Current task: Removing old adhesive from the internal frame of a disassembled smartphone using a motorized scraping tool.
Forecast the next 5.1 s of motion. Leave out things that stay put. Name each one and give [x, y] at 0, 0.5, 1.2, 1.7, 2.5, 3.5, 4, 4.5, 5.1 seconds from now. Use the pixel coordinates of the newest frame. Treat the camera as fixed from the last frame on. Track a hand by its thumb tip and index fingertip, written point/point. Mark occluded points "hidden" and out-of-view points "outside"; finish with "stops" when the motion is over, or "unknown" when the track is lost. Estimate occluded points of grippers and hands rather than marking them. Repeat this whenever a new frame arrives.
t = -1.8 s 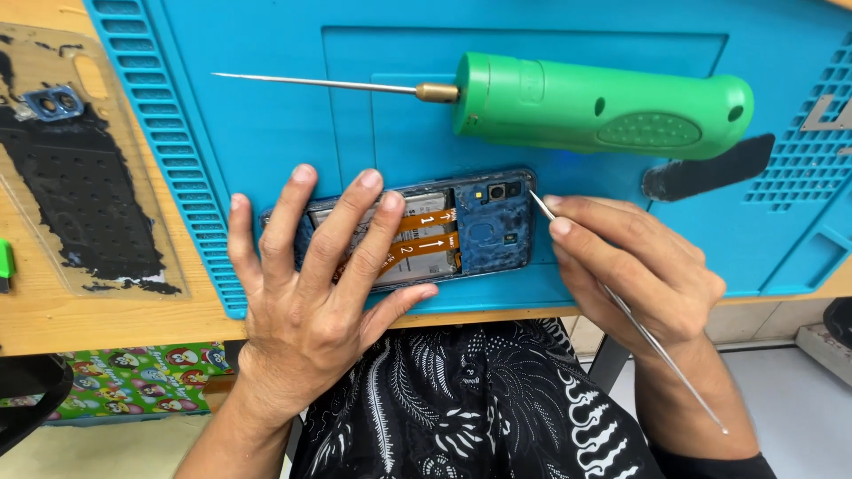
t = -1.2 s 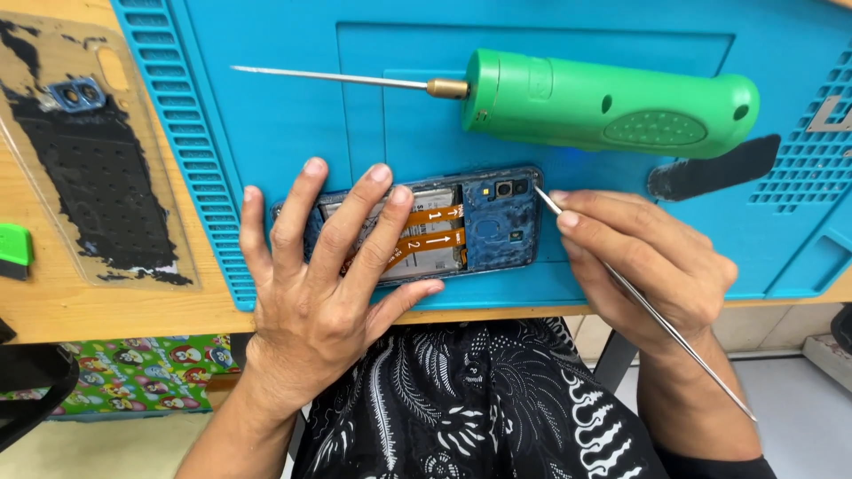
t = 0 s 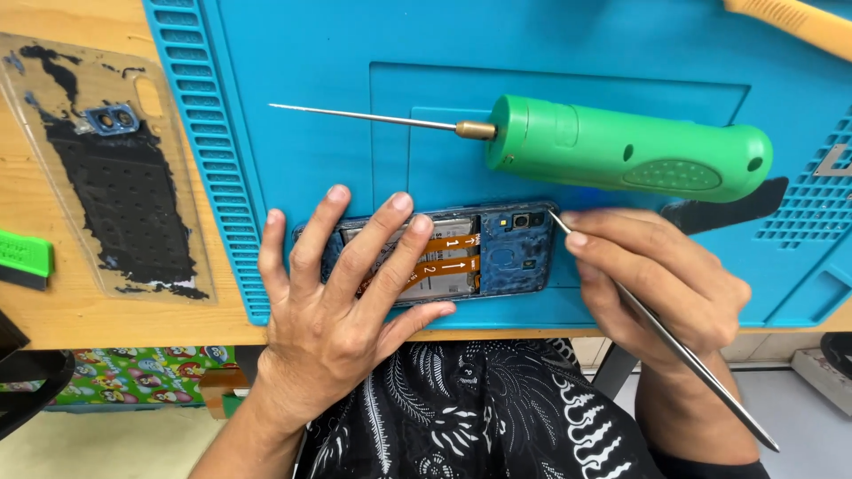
opened blue smartphone: [426, 258] [428, 258] [427, 261] [428, 262] [423, 260] [424, 256] [425, 235] stops
green motorized scraping tool: [615, 149] [615, 149] [615, 149] [615, 149] [615, 149] [615, 149] [615, 149] [749, 201] [602, 453]
metal scalpel: [660, 329] [686, 314] [709, 306] [697, 309] [703, 313] [686, 317] outside [252, 291] [378, 169]
left hand: [459, 308]/[424, 221] [461, 307]/[426, 222] [457, 305]/[427, 223] [458, 305]/[428, 224] [458, 306]/[428, 224] [460, 306]/[427, 223] [471, 427]/[468, 391] [197, 357]/[193, 346] [450, 351]/[419, 247]
right hand: [584, 247]/[572, 243] [592, 236]/[583, 233] [606, 235]/[592, 232] [595, 234]/[588, 231] [597, 234]/[585, 231] [576, 243]/[572, 232] [475, 459]/[511, 446] [505, 177]/[531, 136] outside/[600, 415]

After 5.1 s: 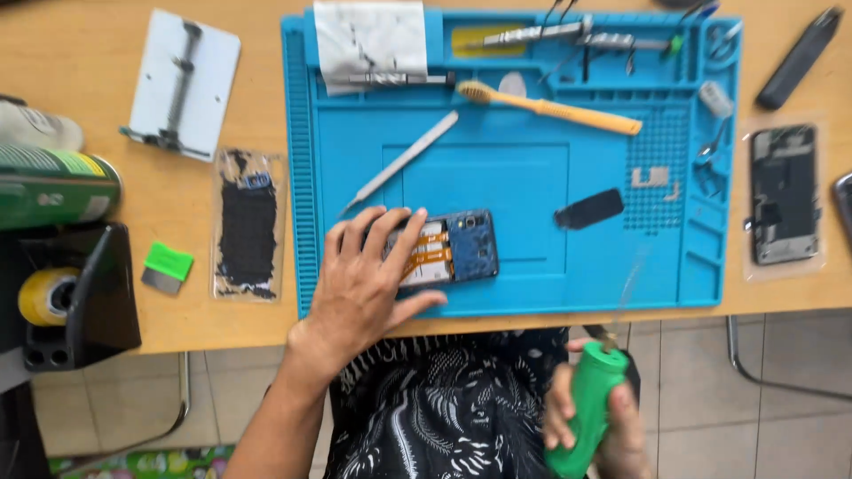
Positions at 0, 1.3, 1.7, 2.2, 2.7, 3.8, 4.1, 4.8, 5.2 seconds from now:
opened blue smartphone: [426, 250] [416, 261] [417, 260] [419, 259] [445, 274] stops
green motorized scraping tool: [588, 403] [619, 247] [609, 246] [626, 247] [606, 282] [584, 291] [590, 281] [604, 249] [600, 241]
left hand: [449, 301]/[422, 212] [423, 283]/[416, 222] [423, 284]/[416, 222] [426, 282]/[420, 223] [448, 278]/[432, 234] [450, 224]/[439, 232] [449, 224]/[441, 231] [439, 226]/[439, 235] [438, 221]/[437, 239]
right hand: [616, 390]/[570, 351] [580, 269]/[588, 220] [573, 265]/[582, 218] [587, 271]/[595, 213] [573, 295]/[591, 249] [552, 300]/[573, 267] [560, 291]/[577, 251] [574, 259]/[584, 224] [575, 254]/[577, 216]

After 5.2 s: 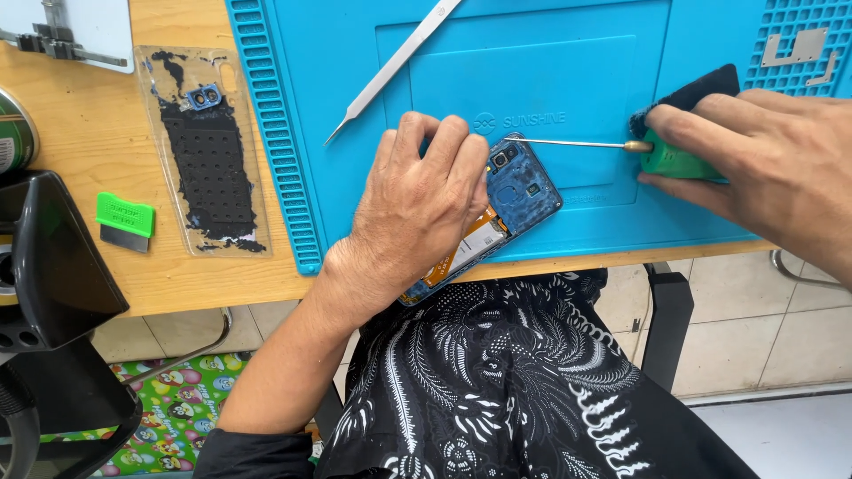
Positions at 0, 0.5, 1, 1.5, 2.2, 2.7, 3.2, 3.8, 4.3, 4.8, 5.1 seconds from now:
opened blue smartphone: [470, 221] [469, 223] [470, 221] [468, 222] [471, 240] [460, 225] stops
green motorized scraping tool: [679, 157] [678, 157] [680, 157] [705, 154] [820, 202] [823, 211] [828, 205] [825, 200] [817, 195] [778, 219] [765, 206]
left hand: [462, 152]/[461, 179] [492, 156]/[460, 169] [489, 152]/[462, 167] [473, 121]/[473, 151] [507, 130]/[504, 168] [481, 132]/[483, 131] [513, 124]/[495, 145] [486, 122]/[492, 151] [483, 132]/[486, 141] [458, 122]/[463, 130] [453, 165]/[454, 175]
right hand: [647, 180]/[656, 126] [648, 184]/[658, 126] [649, 184]/[659, 125] [653, 179]/[676, 115] [746, 210]/[803, 148] [769, 216]/[825, 153] [776, 203]/[832, 145] [777, 204]/[832, 144] [786, 202]/[830, 140] [715, 233]/[779, 171] [708, 224]/[769, 162]

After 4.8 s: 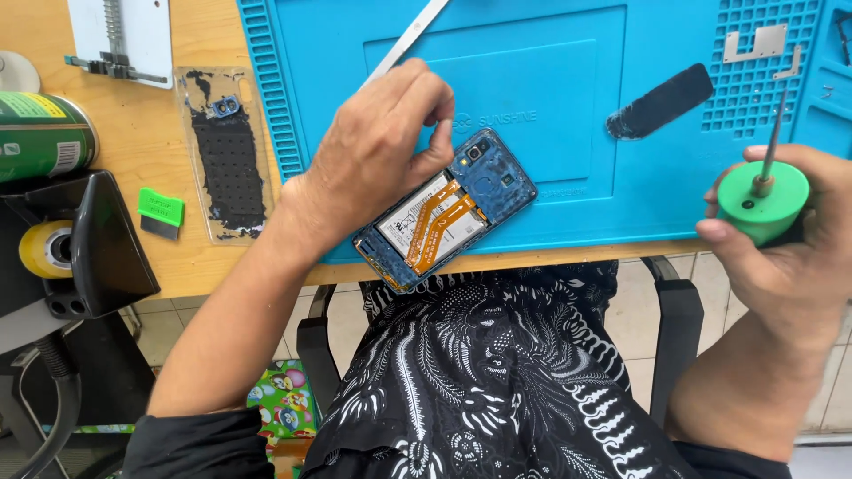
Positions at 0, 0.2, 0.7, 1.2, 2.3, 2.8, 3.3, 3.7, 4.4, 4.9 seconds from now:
opened blue smartphone: [445, 212] [445, 212] [445, 212] [445, 212] [445, 212] [445, 212] [533, 207] [535, 185] [526, 181] [525, 182]
green motorized scraping tool: [763, 204] [748, 190] [796, 210] [828, 223] [849, 298] outside [674, 201] [660, 195] [652, 194] [651, 193]
left hand: [438, 112]/[439, 117] [425, 144]/[427, 154] [276, 313]/[283, 310] [337, 70]/[340, 69] [312, 321]/[321, 301] [371, 346]/[349, 287] [509, 288]/[496, 236] [603, 287]/[604, 184] [617, 258]/[614, 146] [613, 256]/[613, 145]

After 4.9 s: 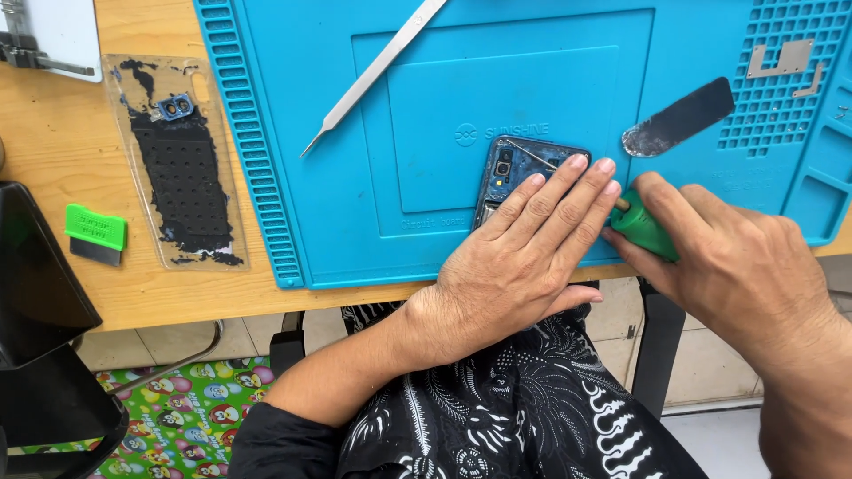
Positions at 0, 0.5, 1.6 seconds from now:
opened blue smartphone: [519, 217] [521, 219] [542, 247]
green motorized scraping tool: [644, 225] [642, 226] [711, 215]
left hand: [607, 294]/[616, 185] [610, 293]/[617, 186] [530, 137]/[528, 167]
right hand: [612, 238]/[649, 188] [610, 233]/[648, 191] [667, 237]/[693, 173]

